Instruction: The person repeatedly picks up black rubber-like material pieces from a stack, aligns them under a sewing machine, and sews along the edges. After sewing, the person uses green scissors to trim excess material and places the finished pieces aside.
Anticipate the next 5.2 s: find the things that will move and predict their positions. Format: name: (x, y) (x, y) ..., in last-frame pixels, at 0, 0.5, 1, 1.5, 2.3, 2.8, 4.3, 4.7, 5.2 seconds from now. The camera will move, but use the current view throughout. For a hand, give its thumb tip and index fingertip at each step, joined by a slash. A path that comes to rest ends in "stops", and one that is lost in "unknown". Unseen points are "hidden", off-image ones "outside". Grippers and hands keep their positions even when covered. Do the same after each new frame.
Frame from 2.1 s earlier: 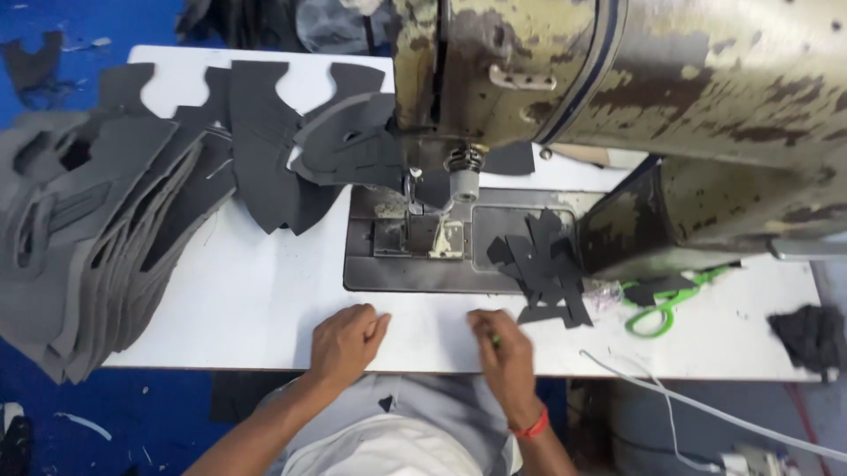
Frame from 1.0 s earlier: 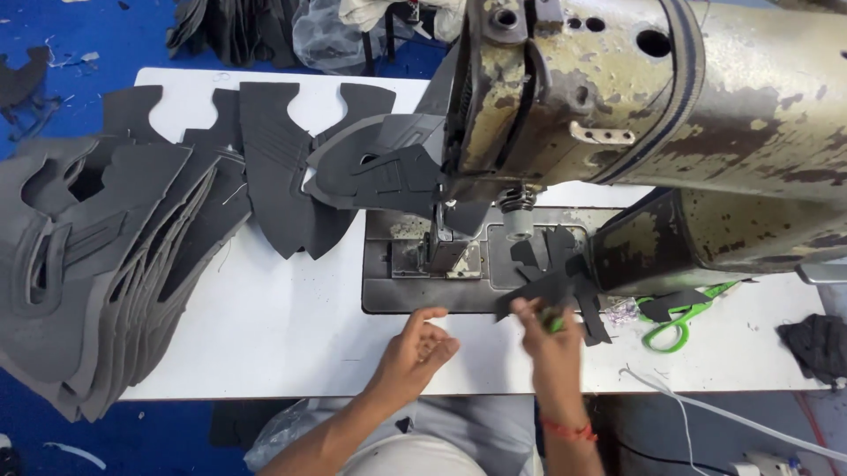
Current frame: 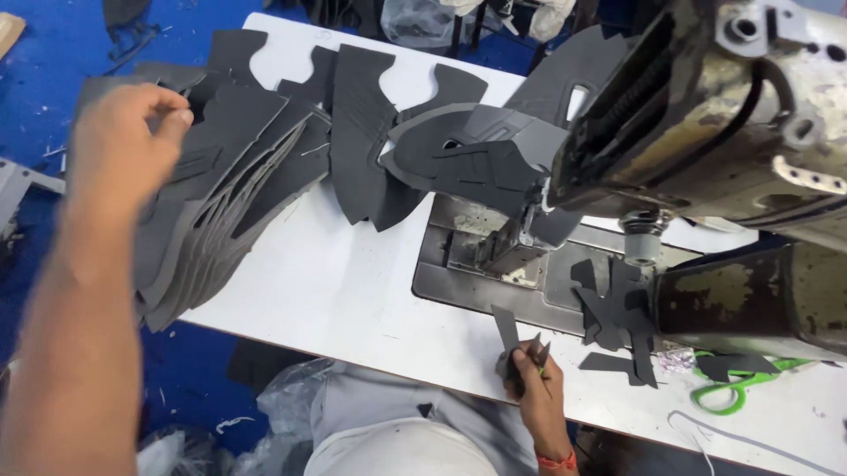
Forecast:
green thread snips: (540, 360) (542, 354) (566, 376) (611, 400) (534, 355) (564, 341) (566, 288) (567, 269) (575, 240)
black shoe upper panel: (192, 159) (189, 150) (252, 144) (479, 330) (464, 333) (478, 333) (482, 288) (484, 264) (495, 240)
small black trim strip: (508, 338) (520, 332) (538, 351) (579, 366) (496, 322) (494, 323) (507, 279) (508, 258) (511, 238)
left hand: (188, 117)/(178, 110) (197, 166)/(159, 113) (218, 205)/(177, 198) (469, 335)/(460, 339) (482, 345)/(465, 351) (480, 347)/(447, 345) (494, 317)/(486, 302) (492, 292)/(471, 290) (502, 257)/(483, 257)
right hand: (519, 350)/(508, 360) (522, 349)/(522, 335) (533, 368)/(572, 327) (567, 382)/(580, 370) (497, 354)/(528, 303) (537, 329)/(555, 310) (513, 280)/(568, 283) (514, 258)/(570, 260) (520, 226)/(573, 219)

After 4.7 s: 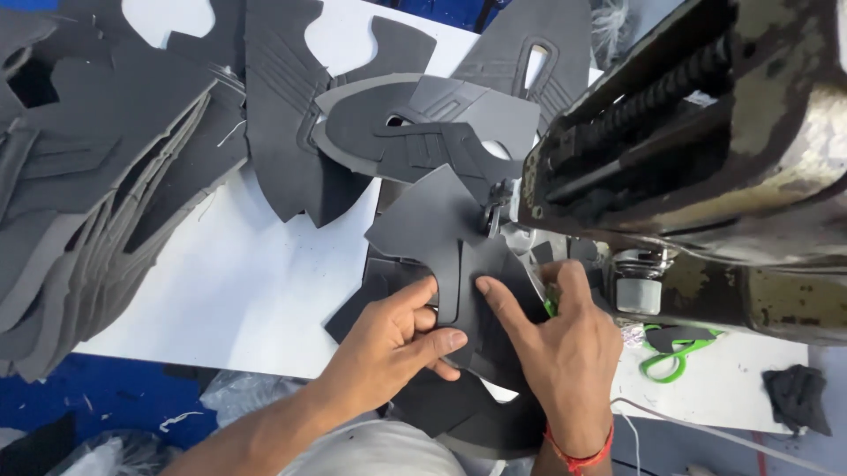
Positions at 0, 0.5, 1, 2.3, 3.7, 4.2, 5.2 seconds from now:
green thread snips: (545, 299) (555, 264) (579, 288) hidden (487, 338) (398, 287) (410, 276)
black shoe upper with sewn strip: (410, 128) (410, 128) (410, 128) (410, 128) (356, 144) (252, 102) (238, 68)
black shoe upper panel: (450, 297) (462, 271) (472, 254) (475, 227) (477, 192) stops
small black trim strip: (476, 280) (480, 258) (488, 254) (495, 154) (419, 270) hidden hidden
left hand: (461, 331)/(435, 325) (472, 289)/(449, 286) (468, 280)/(463, 243) (485, 191)/(451, 192) (351, 202)/(291, 208) (377, 244)/(285, 255) (402, 155)/(350, 124)
right hand: (485, 286)/(547, 284) (493, 249)/(552, 235) (520, 275)/(561, 266) (555, 208)/(572, 180) (447, 337)/(494, 316) (365, 269)/(400, 256) (372, 261)/(417, 249)

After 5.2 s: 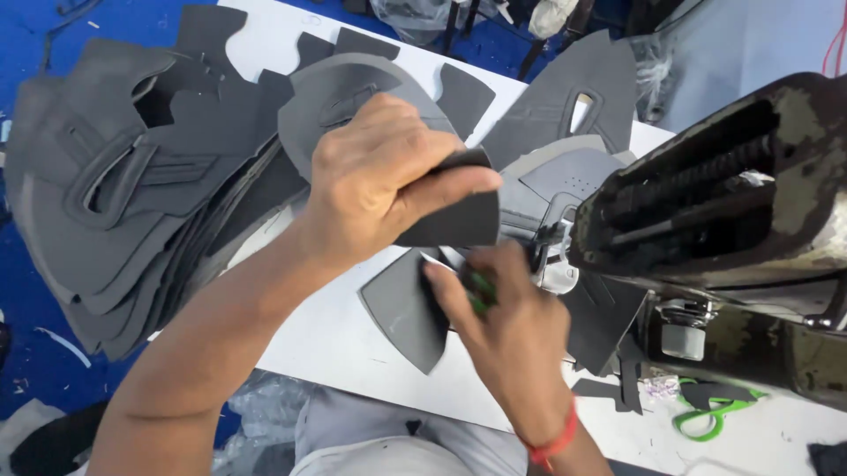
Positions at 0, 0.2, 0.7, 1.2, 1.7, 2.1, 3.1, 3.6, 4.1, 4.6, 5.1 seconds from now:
green thread snips: (474, 287) (471, 282) (482, 289) (564, 306) (591, 319) (570, 344) (618, 276) (596, 299) (590, 329) (606, 330) (620, 287)
black shoe upper with sewn strip: (371, 106) (415, 75) (455, 51) (413, 74) stops
black shoe upper panel: (529, 218) (529, 218) (529, 218) (518, 229) (495, 237) (498, 233) (498, 276) (496, 243) (505, 225) (503, 208) (513, 180)
small black trim strip: hidden hidden hidden (504, 257) (522, 280) (532, 275) (561, 292) (545, 280) (537, 272) (530, 254) (549, 201)
left hand: (492, 183)/(454, 155) (509, 203)/(468, 163) (523, 138)/(513, 77) (495, 241)/(493, 237) (490, 284)/(496, 274) (495, 279)/(496, 281) (533, 295)/(514, 249) (531, 242)/(551, 225) (493, 283)/(489, 210) (516, 261)/(533, 220) (526, 222)/(544, 182)
right hand: (442, 271)/(480, 265) (438, 252)/(464, 249) (450, 262)/(476, 266) (538, 293)/(521, 293) (565, 292)/(556, 296) (540, 330)/(562, 304) (577, 288)/(587, 263) (551, 292)/(581, 283) (551, 312)/(583, 319) (569, 300)/(583, 294) (601, 271)/(601, 258)

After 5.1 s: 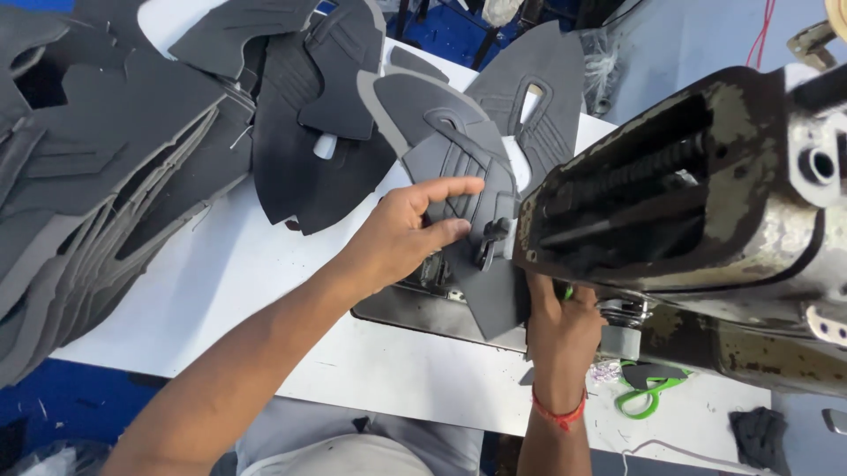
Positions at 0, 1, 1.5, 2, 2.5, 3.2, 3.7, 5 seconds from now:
green thread snips: (565, 291) (591, 328) (604, 346) (623, 395) (561, 446) (491, 425) (518, 419) (540, 365)
black shoe upper panel: (53, 159) (53, 159) (84, 154) (81, 274) (442, 405) (425, 396) (428, 384) (451, 370)
small black trim strip: hidden hidden (560, 349) (582, 359) (513, 400) (453, 382) (451, 371) (476, 358)
left hand: (468, 232)/(486, 189) (227, 174)/(234, 143) (101, 179)/(50, 95) (133, 310)/(96, 245) (432, 396)/(431, 389) (424, 378)/(411, 398) (430, 398)/(402, 397) (457, 407)/(465, 381)
right hand: (546, 275)/(547, 262) (558, 310)/(574, 314) (584, 330)/(585, 330) (579, 372)/(585, 366) (517, 420)/(532, 409) (455, 402)/(467, 401) (484, 397)/(489, 390) (482, 360)/(544, 357)

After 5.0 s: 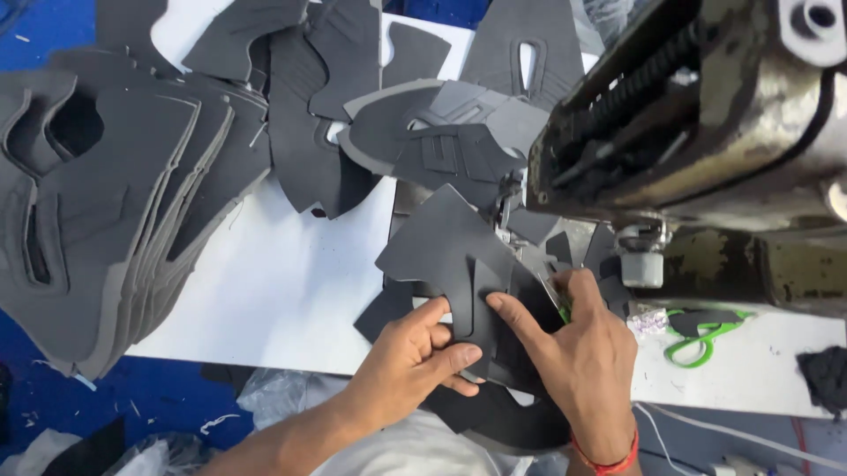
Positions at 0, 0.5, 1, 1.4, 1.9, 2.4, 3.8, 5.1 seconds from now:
green thread snips: (556, 299) (558, 267) (565, 239) (592, 261) hidden hidden hidden (454, 349)
black shoe upper panel: (443, 136) (443, 136) (443, 136) (443, 136) (443, 136) (443, 136) (443, 136) (290, 54)
black shoe upper panel: (457, 304) (464, 282) (474, 261) (480, 243) (486, 219) (494, 211) (469, 214) (469, 214)
small black trim strip: (487, 297) (490, 275) (490, 251) (497, 246) (499, 197) (508, 152) (451, 247) (451, 247)
left hand: (474, 347)/(480, 323) (476, 316)/(452, 317) (486, 275)/(475, 275) (485, 267)/(479, 254) (491, 222)/(468, 222) (495, 192)/(467, 192) (371, 259)/(371, 160) (377, 116)/(322, 21)
right hand: (495, 300)/(560, 292) (496, 273)/(559, 262) (503, 240)/(554, 211) (579, 271)/(532, 241) (580, 217)/(553, 184) (565, 186)/(585, 154) (603, 298)/(577, 295) (394, 347)/(436, 330)

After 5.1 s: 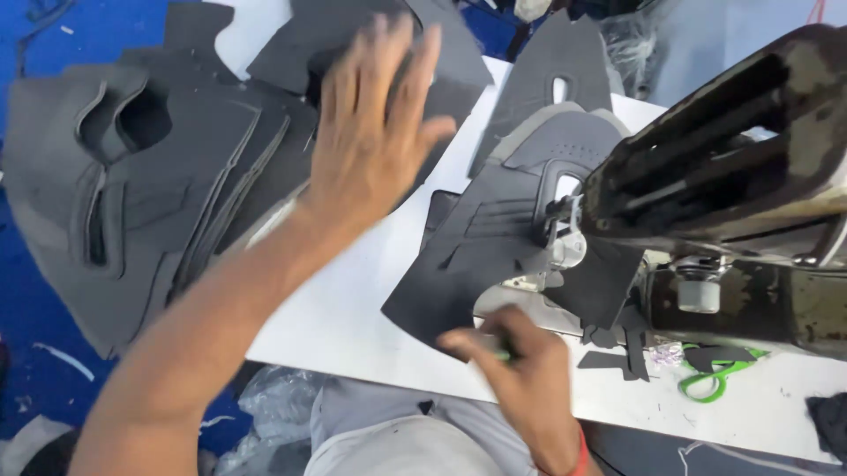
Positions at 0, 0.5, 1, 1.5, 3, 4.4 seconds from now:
green thread snips: (496, 349) (565, 277) (647, 300) (582, 309) (609, 295) (592, 288)
black shoe upper panel: (377, 59) (426, 52) stops
black shoe upper panel: (510, 225) (512, 215) (483, 225) (489, 224) (512, 222) (511, 112)
small black trim strip: (487, 254) (485, 243) (505, 261) (514, 259) (532, 262) (549, 140)
left hand: (454, 123)/(431, 34) (496, 221)/(497, 205) (494, 276)/(500, 271) (523, 297)/(480, 310) (500, 212)/(518, 141) (541, 189)/(539, 137)
right hand: (440, 343)/(478, 330) (535, 258)/(527, 263) (622, 270)/(622, 258) (546, 286)/(572, 266) (569, 278)/(598, 291) (576, 273)/(574, 280)

